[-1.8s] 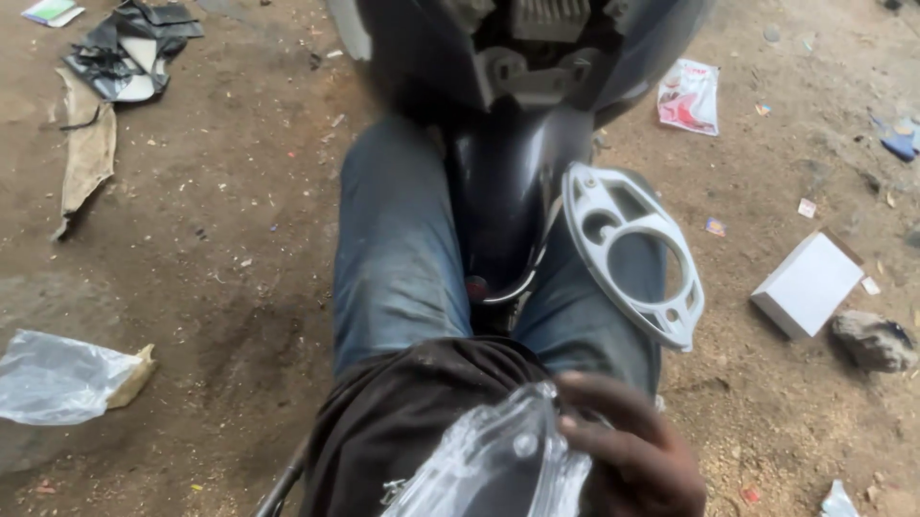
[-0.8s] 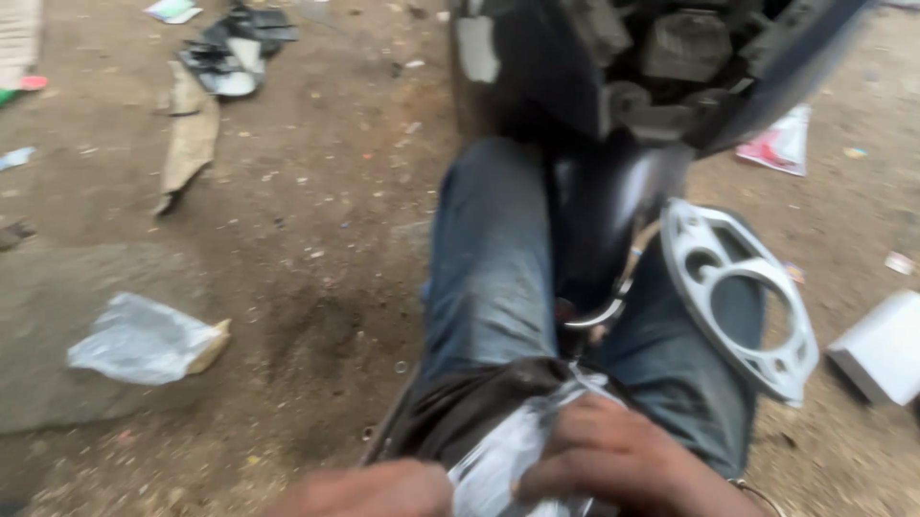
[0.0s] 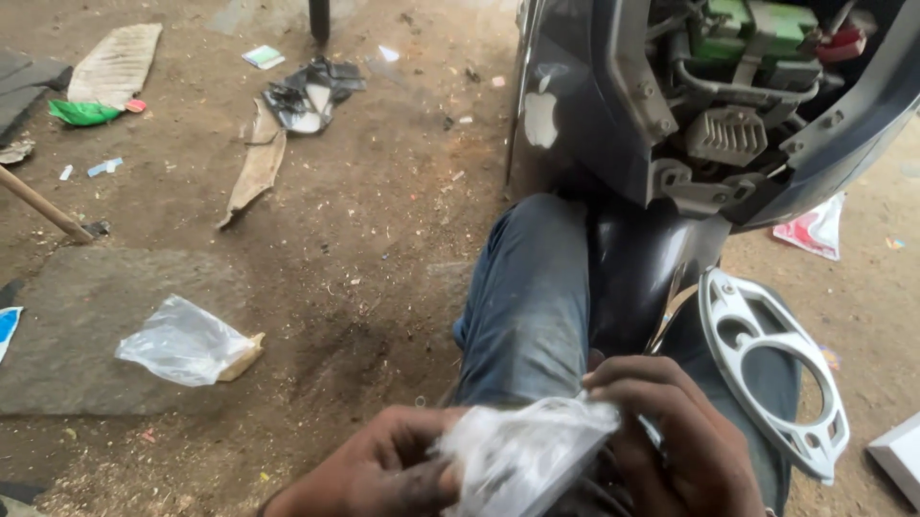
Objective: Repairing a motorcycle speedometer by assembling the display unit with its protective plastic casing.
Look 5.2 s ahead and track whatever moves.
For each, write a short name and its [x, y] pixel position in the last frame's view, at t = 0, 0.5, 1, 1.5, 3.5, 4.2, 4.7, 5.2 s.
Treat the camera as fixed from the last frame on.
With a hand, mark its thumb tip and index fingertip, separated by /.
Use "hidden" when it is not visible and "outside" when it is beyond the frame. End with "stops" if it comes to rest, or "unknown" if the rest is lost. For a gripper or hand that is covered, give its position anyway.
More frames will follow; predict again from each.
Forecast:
clear plastic speedometer cover: [539, 467] [570, 481] [572, 449] [612, 421] [684, 382] [645, 473] [628, 466] [640, 429]
clear plastic wrapper bag: [525, 452] [566, 475] [568, 424] [600, 421] hidden [311, 411] stops
small round push button: hidden hidden hidden hidden hidden hidden [570, 434] [598, 459]
left hand: [447, 484]/[505, 469] [511, 478]/[555, 488] [576, 455]/[575, 429] [567, 401]/[554, 378] unknown
right hand: [615, 420]/[610, 404] [612, 460]/[627, 447] [629, 430]/[638, 415] [648, 392]/[639, 382] [837, 284]/[776, 314] [592, 373]/[588, 384] [583, 398]/[587, 366] [587, 510]/[602, 463]

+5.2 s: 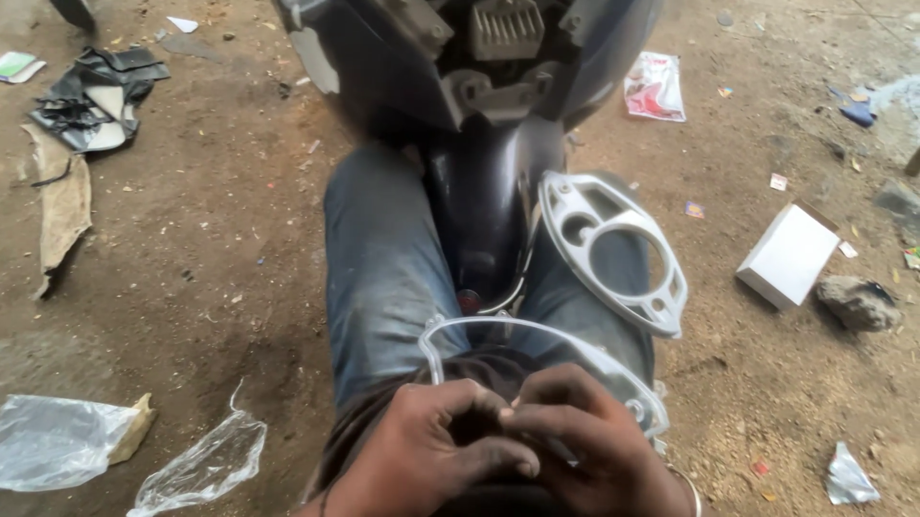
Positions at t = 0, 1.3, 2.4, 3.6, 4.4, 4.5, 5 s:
clear plastic speedometer cover: [543, 373] [543, 373] [535, 400] [528, 415] [532, 434] [529, 433] [518, 416]
small round push button: [507, 414] [532, 409] [643, 409] [641, 419] [631, 409] [628, 408] [618, 393]
left hand: [524, 457]/[519, 433] [511, 421]/[522, 408] [547, 363]/[519, 354] [566, 401]/[543, 386] [571, 414]/[538, 386] [572, 412]/[544, 388] [551, 388]/[534, 368]
right hand: [510, 467]/[511, 418] [536, 429]/[533, 393] [648, 435]/[652, 396] [651, 435]/[654, 419] [646, 425]/[646, 412] [641, 421]/[641, 410] [622, 403]/[632, 402]

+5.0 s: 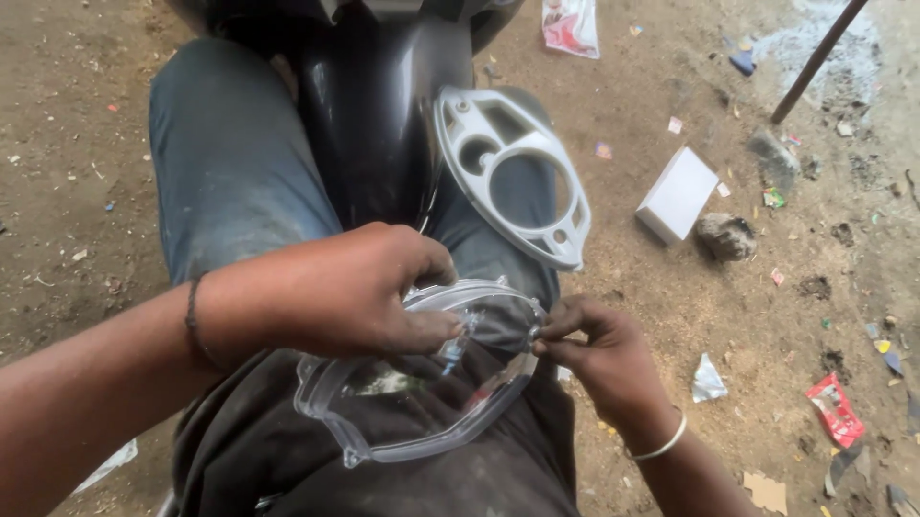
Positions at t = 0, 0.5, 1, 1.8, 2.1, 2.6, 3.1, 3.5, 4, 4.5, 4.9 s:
clear plastic speedometer cover: [424, 373] [423, 365] [432, 367] [444, 391] [444, 400] [445, 395] [488, 396] [593, 399] [587, 390] [583, 405] [578, 409]
small round push button: [535, 337] [540, 332] [542, 338] [551, 340] [545, 346] [544, 339] [548, 349] [551, 356] [553, 355] [535, 365] [532, 369]
left hand: [460, 339]/[443, 319] [445, 321]/[450, 301] [470, 326]/[450, 303] [514, 310]/[478, 329] [524, 326]/[478, 328] [520, 331]/[468, 342] [512, 281]/[534, 331] [541, 465]/[586, 419] [526, 421]/[522, 361] [520, 389]/[529, 302] [520, 381]/[538, 305]
right hand: [539, 347]/[547, 344] [546, 353]/[545, 343] [541, 347]/[542, 340] [549, 364]/[550, 347] [546, 355]/[550, 351] [552, 349]/[557, 349] [551, 363]/[559, 351] [570, 371]/[561, 357] [561, 363]/[553, 349] [547, 370]/[540, 357] [540, 374]/[536, 353]

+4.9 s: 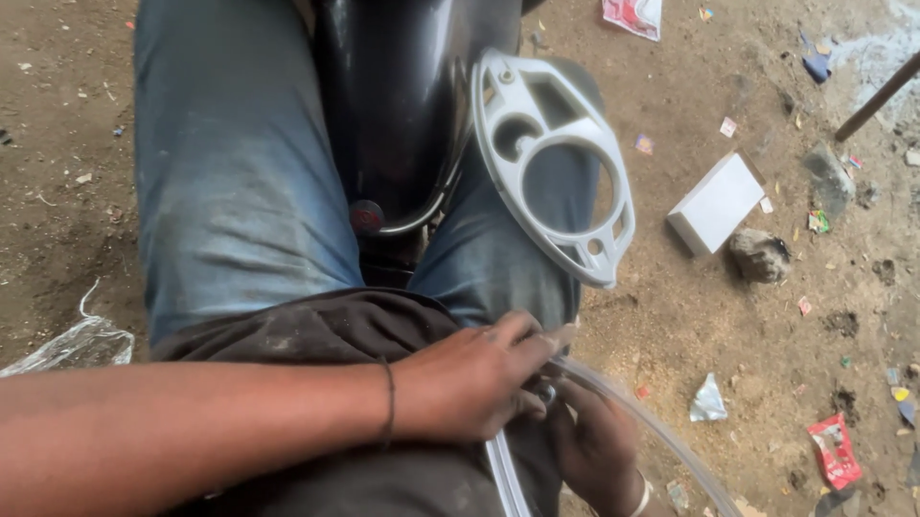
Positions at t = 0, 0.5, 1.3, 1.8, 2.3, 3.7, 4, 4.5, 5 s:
clear plastic speedometer cover: [597, 460] [586, 444] [584, 447] [583, 445] [584, 445] [564, 441] stops
small round push button: [546, 393] [544, 399] [559, 410] hidden hidden [544, 409] [543, 406] [540, 410] [537, 399]
left hand: [534, 413]/[569, 330] [506, 404]/[570, 334] [513, 401]/[563, 358] [530, 418]/[575, 354] [530, 416]/[572, 351] [510, 405]/[555, 356] [515, 406]/[541, 361] [521, 406]/[541, 359] [513, 400]/[554, 347]
right hand: [554, 401]/[554, 378] [589, 479]/[574, 436] [582, 473]/[567, 449] unknown

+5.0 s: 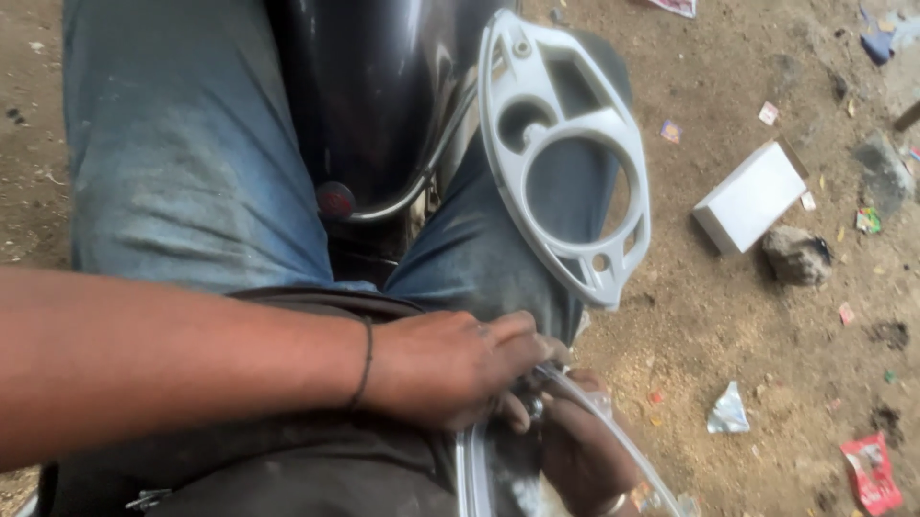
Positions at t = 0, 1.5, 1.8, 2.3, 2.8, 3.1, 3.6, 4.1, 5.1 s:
clear plastic speedometer cover: [558, 457] [557, 470] [553, 474] [564, 481] [560, 485] [549, 484] [566, 488] [553, 495] [556, 495]
small round push button: [535, 408] [531, 413] [525, 412] [530, 417] [528, 421] [519, 432] [518, 448] [519, 444] [526, 446]
left hand: [505, 410]/[556, 352] [499, 404]/[553, 343] [511, 418]/[551, 351] [496, 409]/[569, 347] [496, 418]/[542, 366] [492, 426]/[540, 374] outside/[541, 393] [493, 510]/[519, 396] outside/[537, 394]
right hand: [540, 404]/[549, 390] [537, 413]/[526, 412] [535, 409]/[506, 398] [536, 435]/[536, 407] [532, 413]/[525, 399] [526, 425]/[499, 408] [530, 461]/[519, 441] [524, 438]/[513, 429] [538, 469]/[536, 446]

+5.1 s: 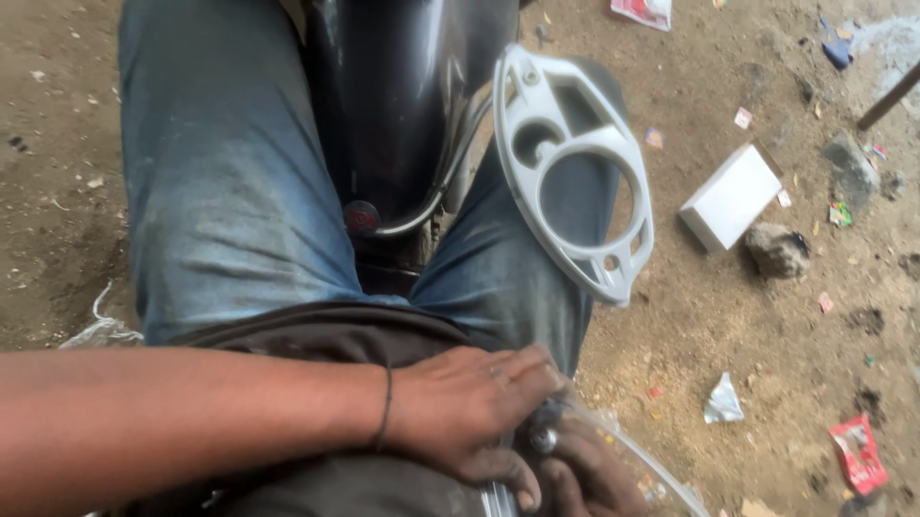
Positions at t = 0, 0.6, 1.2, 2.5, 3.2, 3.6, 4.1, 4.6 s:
clear plastic speedometer cover: [582, 474] [589, 482] [591, 484] [602, 485] [609, 480] [655, 488] [640, 488] [634, 491]
left hand: [524, 501]/[558, 386] [524, 494]/[558, 382] [524, 507]/[555, 399] [547, 438]/[558, 409] [558, 410]/[577, 411] [531, 432]/[558, 400] [541, 436]/[555, 398] [534, 434]/[565, 401]
right hand: [556, 458]/[552, 437] [541, 474]/[551, 430] [560, 462]/[552, 440] [526, 503]/[547, 430] [543, 464]/[542, 413] [573, 463]/[559, 413] [569, 460]/[568, 415] [567, 462]/[570, 421]

